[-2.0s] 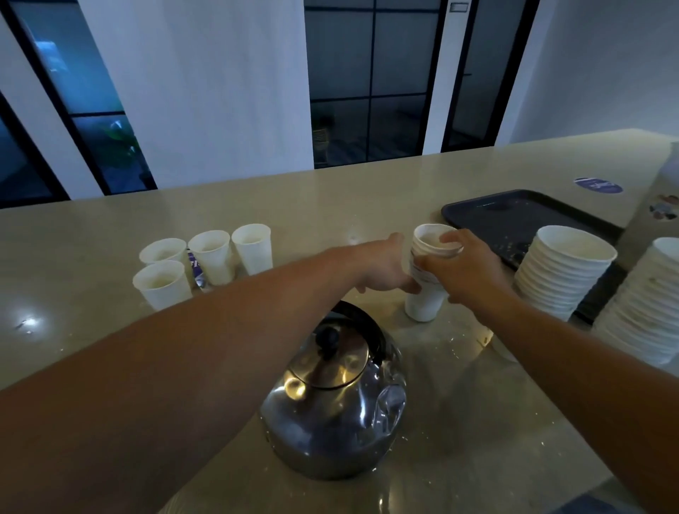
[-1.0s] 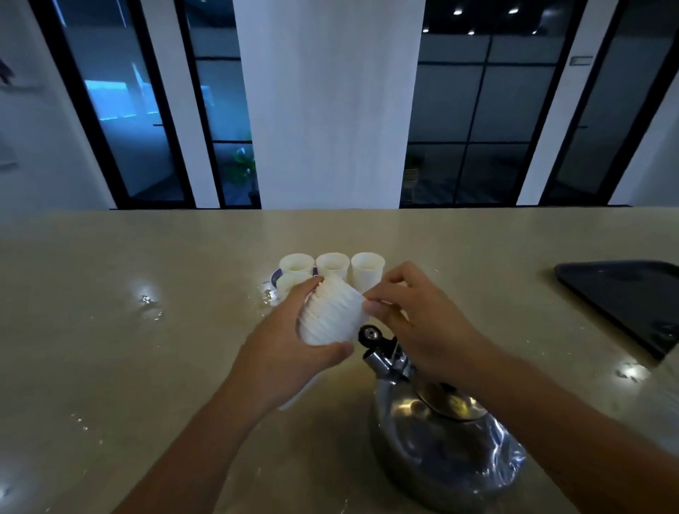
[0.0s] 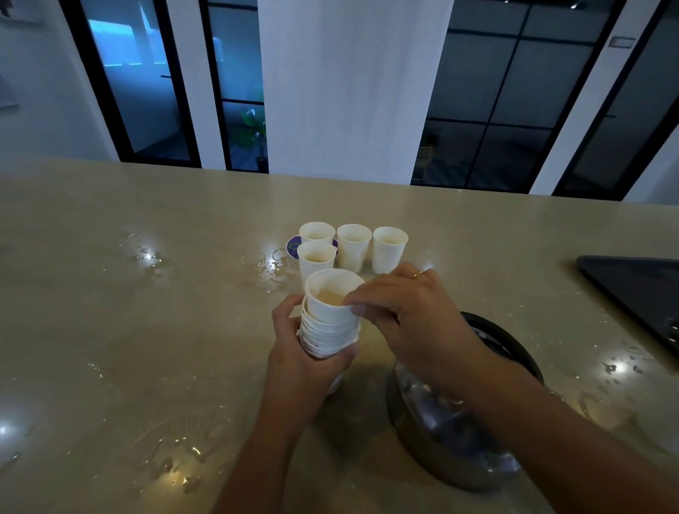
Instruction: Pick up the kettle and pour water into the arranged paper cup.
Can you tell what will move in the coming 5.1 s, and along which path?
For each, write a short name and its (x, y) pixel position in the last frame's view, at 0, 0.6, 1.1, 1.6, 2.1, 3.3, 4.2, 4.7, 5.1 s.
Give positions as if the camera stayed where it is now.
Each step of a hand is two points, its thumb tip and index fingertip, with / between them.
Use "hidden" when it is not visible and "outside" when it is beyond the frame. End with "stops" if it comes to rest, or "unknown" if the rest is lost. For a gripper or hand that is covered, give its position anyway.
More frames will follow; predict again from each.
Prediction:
steel kettle with black handle: (463, 413) (463, 413) (463, 413) (463, 413) (469, 410) (467, 410) (430, 314) (424, 295) (428, 292)
white paper cup: (333, 298) (370, 269) (352, 269) stops
left hand: (361, 351)/(307, 296) (347, 358)/(296, 300) (349, 359)/(299, 302) (327, 329)/(265, 244) (469, 318)/(428, 303) (442, 325)/(428, 317) (400, 247)/(395, 242) (393, 233)/(388, 229) (394, 233)/(385, 229)
right hand: (359, 307)/(343, 300) (385, 260)/(381, 259) (366, 266)/(365, 264) (393, 245)/(389, 241) (459, 307)/(456, 323) (461, 300)/(479, 330) (410, 217)/(428, 247) (396, 203)/(419, 230) (398, 206)/(417, 227)

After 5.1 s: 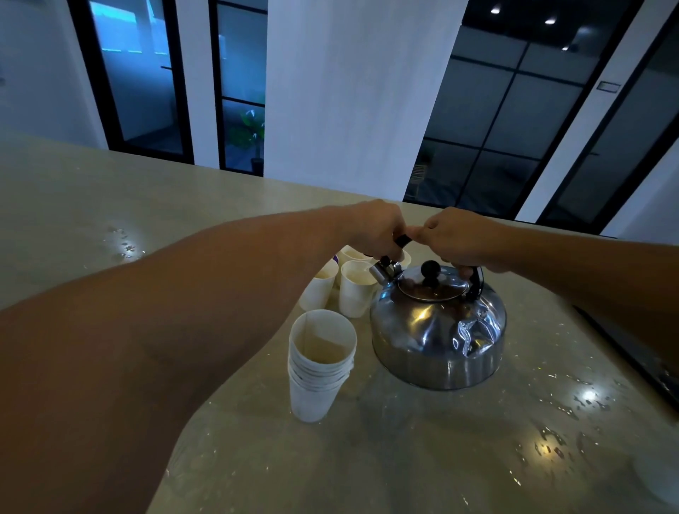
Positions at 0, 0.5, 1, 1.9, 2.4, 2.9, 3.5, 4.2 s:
steel kettle with black handle: (438, 322) (439, 324) (434, 328) (447, 415) stops
stack of white paper cups: (319, 367) (319, 367) (319, 367) (319, 367) (319, 367) (326, 364) (328, 370) (331, 348)
white paper cup: hidden hidden hidden hidden hidden hidden (336, 326) (427, 278)
left hand: (403, 256)/(393, 250) (402, 258)/(391, 255) (407, 258)/(399, 250) (443, 324)/(432, 320) (262, 328)/(295, 264) (358, 389)/(327, 329) (363, 391)/(325, 333) (337, 387)/(316, 303)
right hand: (411, 229)/(429, 253) (410, 231)/(430, 255) (419, 228)/(437, 258) (457, 309)/(478, 351) (380, 344)/(366, 317) (356, 362)/(336, 360) (362, 332)/(340, 328) (445, 274)/(435, 269)

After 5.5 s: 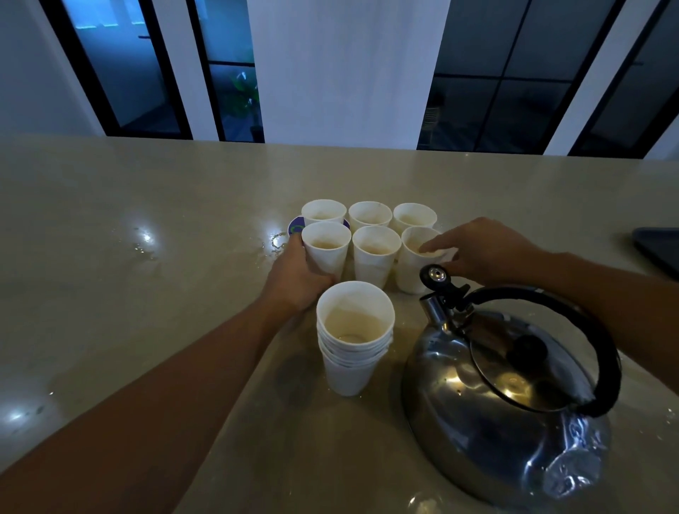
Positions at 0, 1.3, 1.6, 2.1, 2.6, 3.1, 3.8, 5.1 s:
steel kettle with black handle: (507, 408) (507, 408) (504, 404) (507, 408) (549, 366) (550, 313) (545, 307) (546, 309)
left hand: (348, 276)/(314, 232) (348, 219)/(355, 188) (487, 325)/(480, 277) (494, 303)/(493, 290) (530, 252)/(523, 239) (523, 203)/(510, 188) (494, 204)/(482, 195) (494, 207)/(476, 197)
right hand: (428, 269)/(422, 248) (450, 234)/(466, 268) (481, 301)/(524, 318) (521, 300)/(557, 338) (548, 244)/(592, 281) (532, 189)/(567, 218) (497, 193)/(535, 212) (488, 198)/(533, 214)

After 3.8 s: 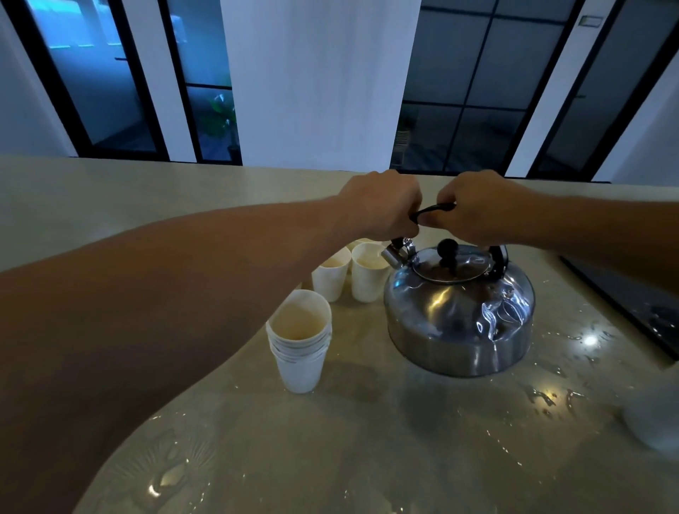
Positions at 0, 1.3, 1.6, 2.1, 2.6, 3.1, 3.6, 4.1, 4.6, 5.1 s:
steel kettle with black handle: (459, 307) (459, 309) (453, 315) (468, 384) (467, 406) (460, 395) stops
stack of white paper cups: (299, 342) (299, 342) (299, 342) (299, 342) (299, 342) (299, 342) (301, 340) (291, 379) (268, 379) (303, 378)
left hand: (419, 224)/(410, 216) (420, 226)/(407, 218) (428, 220)/(419, 213) (444, 272)/(434, 268) (440, 303)/(440, 300) (244, 346)/(258, 280) (343, 356)/(294, 295) (329, 414)/(302, 333) (304, 417)/(270, 330) (342, 410)/(298, 327)
right hand: (416, 215)/(446, 230) (412, 219)/(446, 232) (428, 217)/(454, 235) (447, 270)/(471, 294) (462, 296)/(485, 324) (423, 293)/(424, 262) (331, 319)/(319, 307) (331, 359)/(318, 360) (295, 366)/(280, 369) (324, 361)/(307, 356)

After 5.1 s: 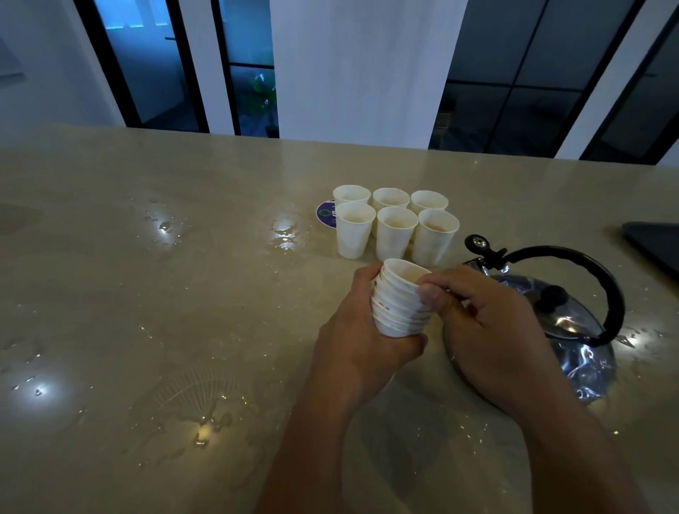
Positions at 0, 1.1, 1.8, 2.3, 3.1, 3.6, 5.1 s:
steel kettle with black handle: (541, 335) (541, 335) (541, 335) (541, 335) (523, 366) (482, 305) (456, 283)
stack of white paper cups: (400, 307) (342, 305) stops
left hand: (434, 338)/(393, 265) (379, 310)/(336, 269) (353, 335)/(310, 218) (507, 256)/(520, 227) (504, 273)/(495, 259) (452, 200)/(443, 191) (402, 207)/(385, 202)
right hand: (425, 290)/(409, 286) (367, 261)/(358, 256) (412, 234)/(401, 204) (567, 231)/(556, 232) (533, 260)/(537, 258) (473, 184)/(472, 181) (404, 186)/(401, 185)

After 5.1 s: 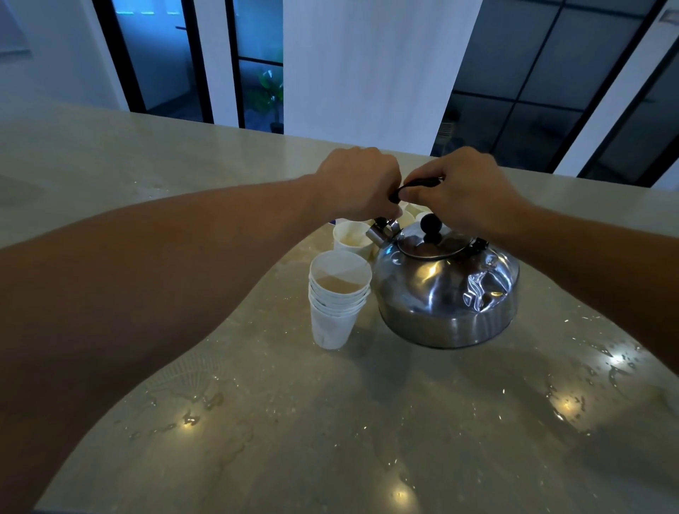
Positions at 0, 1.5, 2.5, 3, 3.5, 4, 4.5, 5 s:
steel kettle with black handle: (446, 282) (444, 292) (520, 334) stops
stack of white paper cups: (337, 300) (337, 300) (337, 300) (337, 300) (348, 286) (350, 310) (375, 303) (381, 323)
left hand: (400, 207)/(384, 201) (421, 203)/(404, 195) (482, 244)/(488, 234) (277, 340)/(286, 261) (380, 304)/(352, 254) (381, 341)/(354, 272) (413, 335)/(374, 260) (423, 332)/(373, 270)
right hand: (403, 187)/(401, 186) (430, 184)/(435, 196) (527, 252)/(533, 233) (370, 288)/(350, 267) (374, 277)/(356, 271) (382, 292)/(367, 293) (405, 289)/(387, 287) (404, 274)/(387, 275)

